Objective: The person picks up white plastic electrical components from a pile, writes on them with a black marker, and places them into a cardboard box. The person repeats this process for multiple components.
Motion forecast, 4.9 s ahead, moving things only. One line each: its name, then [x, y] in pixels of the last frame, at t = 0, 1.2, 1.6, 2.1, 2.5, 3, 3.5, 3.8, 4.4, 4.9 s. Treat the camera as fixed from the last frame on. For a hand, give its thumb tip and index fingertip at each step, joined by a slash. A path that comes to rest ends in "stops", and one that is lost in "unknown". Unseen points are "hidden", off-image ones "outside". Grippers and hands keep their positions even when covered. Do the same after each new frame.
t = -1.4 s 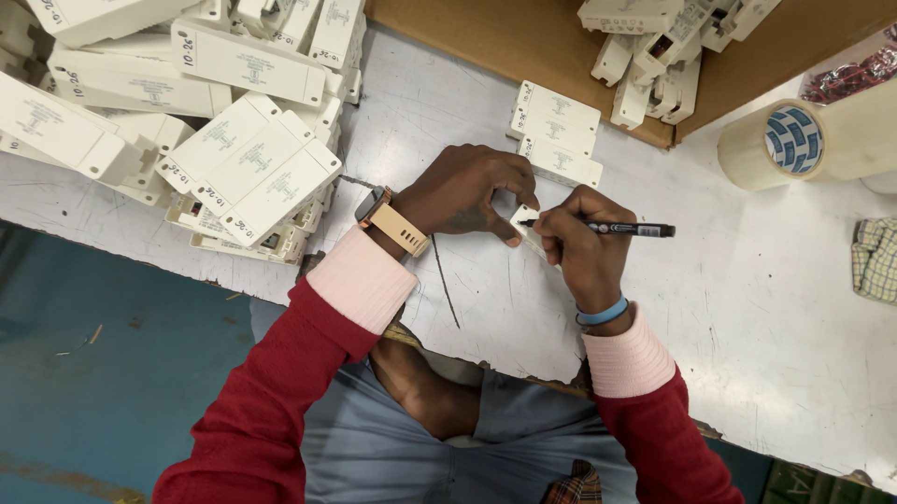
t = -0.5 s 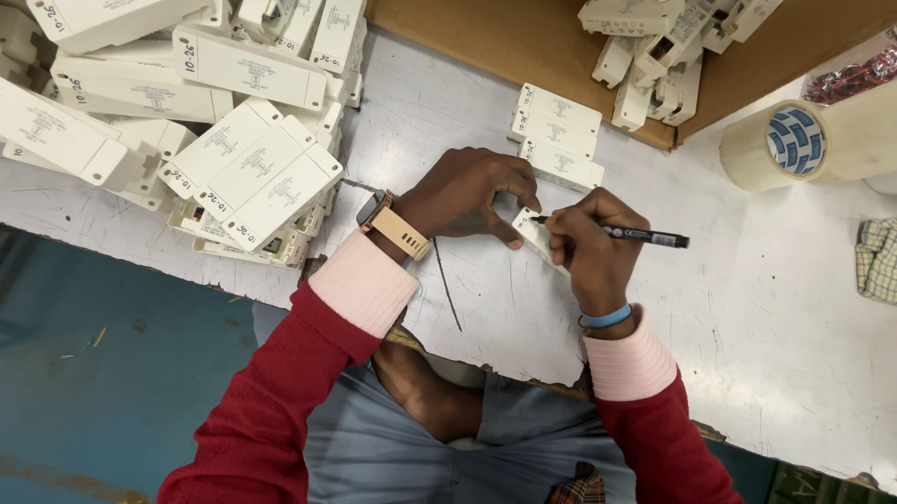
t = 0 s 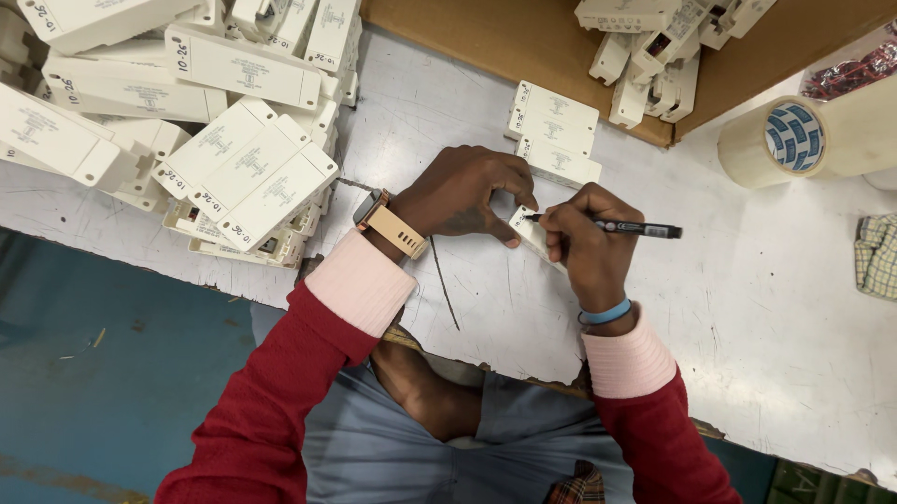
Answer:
black marker pen: [611, 225] [614, 231] [594, 267] [613, 245] [572, 230] [574, 216] [585, 203] [591, 256] [562, 235] [559, 235]
white plastic component: [535, 234] [547, 200] [518, 237] [259, 210] [253, 166] [253, 163] [248, 175] [257, 199] stops
pair of white plastic components: [556, 146] [560, 171] [526, 208] [196, 168] [205, 133] [208, 129] [203, 134] [203, 155] stops
white plastic component: [558, 106] [558, 106] [558, 106] [558, 106] [534, 103] [525, 122] [523, 139] [481, 222] outside outside
left hand: [512, 250]/[529, 210] [530, 236]/[547, 155] [522, 277]/[525, 162] [288, 252]/[70, 170] [282, 205]/[173, 153] [284, 223]/[168, 153] [269, 236]/[149, 163] [462, 320]/[444, 258] outside outside
right hand: [562, 210]/[562, 226] [535, 229]/[612, 179] [512, 282]/[572, 213] [554, 227]/[596, 198] [527, 208]/[561, 183] [512, 193]/[558, 172] [537, 187]/[577, 162] [507, 265]/[554, 219] [499, 214]/[518, 200] [497, 213]/[512, 201]

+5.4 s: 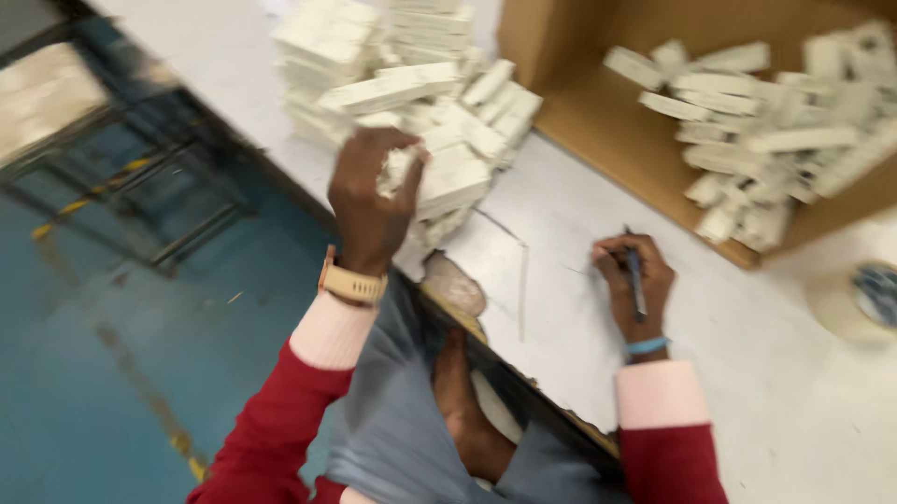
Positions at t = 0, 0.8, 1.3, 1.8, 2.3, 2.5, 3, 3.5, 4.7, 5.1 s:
black marker pen: [635, 277] [709, 294] [758, 294] [764, 296] [716, 292] [706, 293] [703, 302] [732, 313] [688, 326] [673, 321]
white plastic component: hidden hidden hidden hidden [662, 257] [650, 257] [637, 248] [624, 264] [589, 300] [620, 298]
white plastic component: hidden hidden hidden hidden [693, 270] [680, 275] [656, 290] [656, 290] [657, 304] [637, 275]
white plastic component: hidden hidden hidden hidden [717, 244] [705, 247] [687, 263] [682, 275] [671, 247] [671, 247]
left hand: [427, 156]/[415, 138] [737, 237]/[750, 163] [772, 222]/[725, 179] [760, 240]/[746, 169] [670, 286]/[673, 239] [665, 287]/[670, 247] [633, 267]/[630, 246] [614, 246]/[603, 253] [577, 313]/[597, 274] [609, 302]/[609, 267]
right hand: [600, 248]/[610, 243] [705, 249]/[729, 247] [755, 257]/[794, 258] [765, 260]/[804, 260] [706, 288]/[714, 256] [696, 290]/[698, 260] [683, 293]/[693, 263] [682, 298]/[706, 279] [637, 320]/[664, 293] [643, 282]/[657, 281]

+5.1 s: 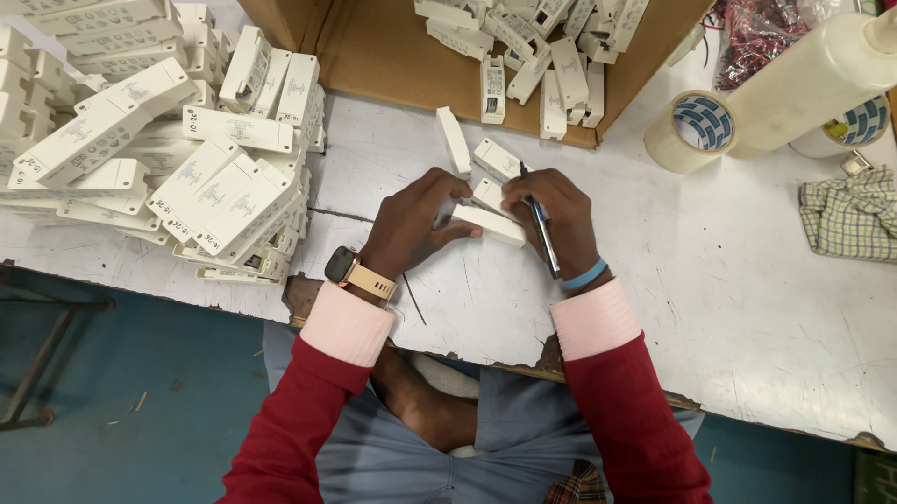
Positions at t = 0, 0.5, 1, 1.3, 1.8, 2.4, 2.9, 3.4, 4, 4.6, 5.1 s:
black marker pen: [541, 225] [516, 232] [510, 244] [517, 227] [527, 202] [543, 197] [546, 195] [560, 187] [555, 178] [551, 179] [551, 184]
white plastic component: [453, 140] [453, 140] [453, 140] [449, 133] [440, 141] [496, 200] [496, 222] [492, 220] [492, 217] [488, 225] [486, 223]
white plastic component: [488, 224] [479, 217] [474, 231] [481, 220] [493, 200] [516, 182] [502, 188] [498, 197] [496, 195] stops
white plastic component: [491, 196] [469, 192] [472, 197] [477, 198] [496, 180] [521, 163] [512, 169] [502, 175] stops
white plastic component: [499, 160] [499, 160] [499, 160] [499, 160] [494, 156] [525, 145] [514, 148] [502, 155] [498, 147] [488, 152] [488, 151]
left hand: [479, 233]/[464, 198] [478, 222]/[455, 183] [458, 184]/[447, 182] [474, 150]/[432, 105] [434, 164]/[436, 130] [498, 219]/[495, 166] [484, 202]/[468, 179] [470, 261]/[477, 127] [465, 254]/[491, 128] [461, 253]/[483, 121] [456, 257]/[485, 123]
right hand: [500, 199]/[512, 193] [472, 237]/[488, 207] [467, 251]/[483, 222] [469, 235]/[489, 198] [474, 211]/[507, 165] [499, 179]/[535, 150] [489, 185]/[526, 149] [508, 164]/[531, 137] [551, 144]/[539, 131] [537, 150]/[538, 139] [542, 148]/[533, 138]

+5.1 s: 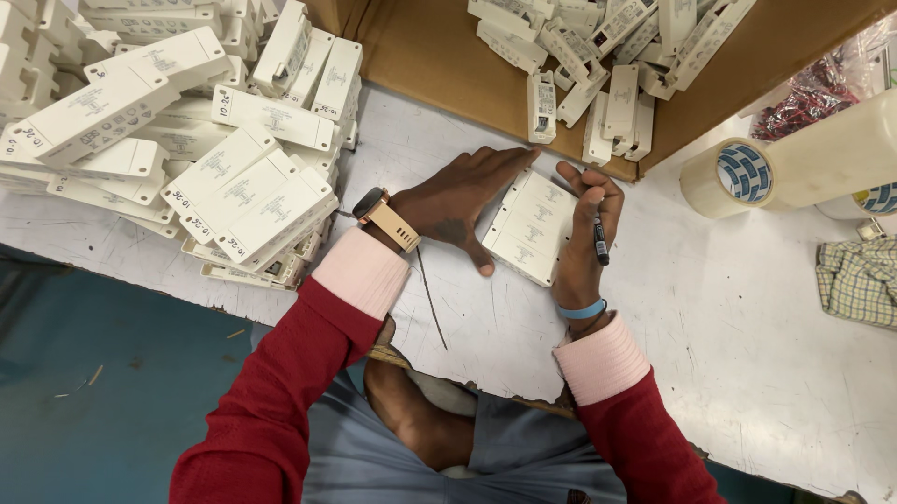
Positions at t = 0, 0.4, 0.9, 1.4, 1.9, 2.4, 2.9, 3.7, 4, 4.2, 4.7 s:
black marker pen: [598, 231] [597, 231] [593, 228] [560, 249] [565, 247] stops
white plastic component: [520, 258] [519, 258] [519, 257] [505, 251] stops
white plastic component: [530, 235] [529, 235] [529, 235] [511, 224] stops
white plastic component: [540, 213] [539, 215] [537, 213] [524, 207] stops
left hand: [482, 287]/[533, 151] [486, 287]/[538, 156] [490, 286]/[538, 159] [485, 276]/[534, 174] [484, 274]/[526, 184] stops
right hand: [601, 196]/[583, 177] [602, 194]/[580, 176] [586, 192]/[571, 177] [516, 245]/[515, 241] [522, 241]/[519, 246] [524, 241]/[522, 245] [522, 238]/[521, 246] [529, 234]/[525, 243] [527, 233]/[523, 242] [531, 233]/[527, 242] [526, 236]/[521, 246]

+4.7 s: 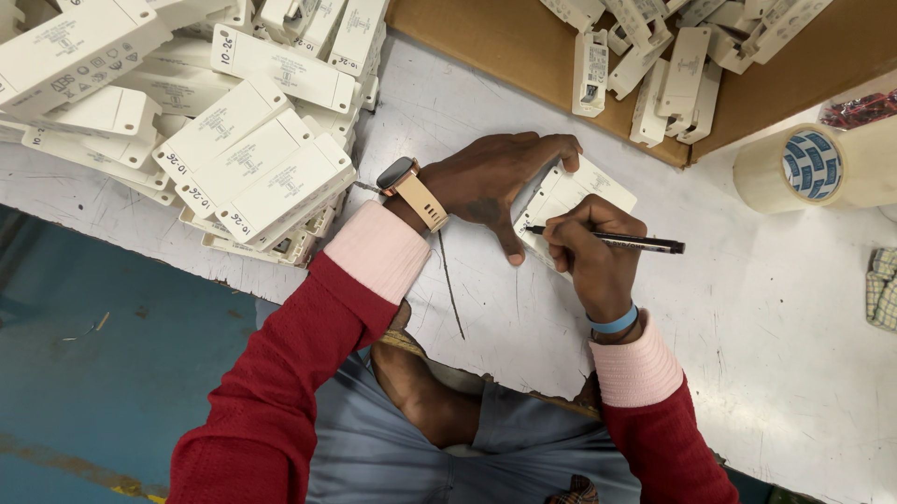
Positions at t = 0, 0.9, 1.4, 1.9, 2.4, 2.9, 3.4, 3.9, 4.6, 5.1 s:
black marker pen: [611, 238] [621, 221] [624, 219] [629, 218] [628, 216] [627, 216] [634, 200] stops
white plastic component: [534, 238] [550, 247] stops
white plastic component: [542, 210] [549, 219] [550, 220] [551, 219] [549, 216] [549, 217] [556, 220] stops
white plastic component: [601, 183] [587, 173] [588, 173] [590, 172] [587, 171] stops
right hand: [563, 224]/[556, 234] [572, 203]/[573, 218] [574, 200]/[574, 215] [581, 199]/[578, 213] [580, 198]/[578, 211] [582, 195]/[581, 212] [588, 182]/[586, 198] [588, 180]/[588, 197] stops

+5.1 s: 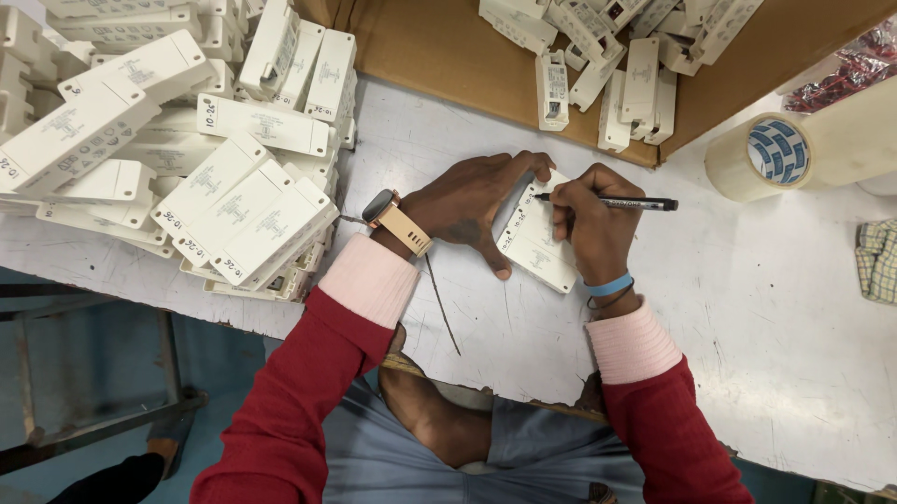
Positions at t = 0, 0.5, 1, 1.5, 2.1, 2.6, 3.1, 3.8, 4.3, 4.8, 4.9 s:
black marker pen: [611, 202] [613, 201] [627, 180] [623, 186] [624, 182] [629, 180] [628, 178] [632, 178] [589, 200] [610, 214] [569, 235]
white plastic component: [535, 262] [536, 262] [538, 267] [540, 266] [540, 264] [541, 265] [540, 264] [540, 264] [537, 250] [544, 219] [473, 239]
white plastic component: [540, 234] [540, 234] [550, 242] [551, 242] [551, 239] [553, 240] [551, 239] [551, 238] [532, 220] [548, 194] [475, 200]
white plastic component: [541, 210] [542, 210] [553, 214] [554, 213] [555, 210] [556, 211] [555, 210] [556, 211] [533, 192] [555, 171] [475, 160]
white plastic component: [554, 182] [554, 181] [555, 190] [556, 187] [556, 184] [558, 184] [558, 184] [560, 185] [536, 165] [562, 147] [471, 115]
left hand: [500, 281]/[545, 173] [498, 281]/[544, 174] [499, 282]/[544, 159] [500, 279]/[549, 152] [502, 281]/[550, 157] [503, 280]/[549, 155] [503, 280]/[548, 156] [502, 279]/[548, 156] [504, 263]/[542, 140] [512, 231]/[532, 115] [513, 213]/[518, 99]
right hand: [565, 187]/[566, 202] [568, 182]/[566, 199] [582, 169]/[581, 184] [575, 170]/[579, 188] [578, 168]/[582, 186] [581, 166]/[583, 184] [583, 163]/[585, 182] [588, 159]/[588, 177] [538, 199]/[556, 171] [523, 243]/[584, 165] [473, 274]/[530, 174]

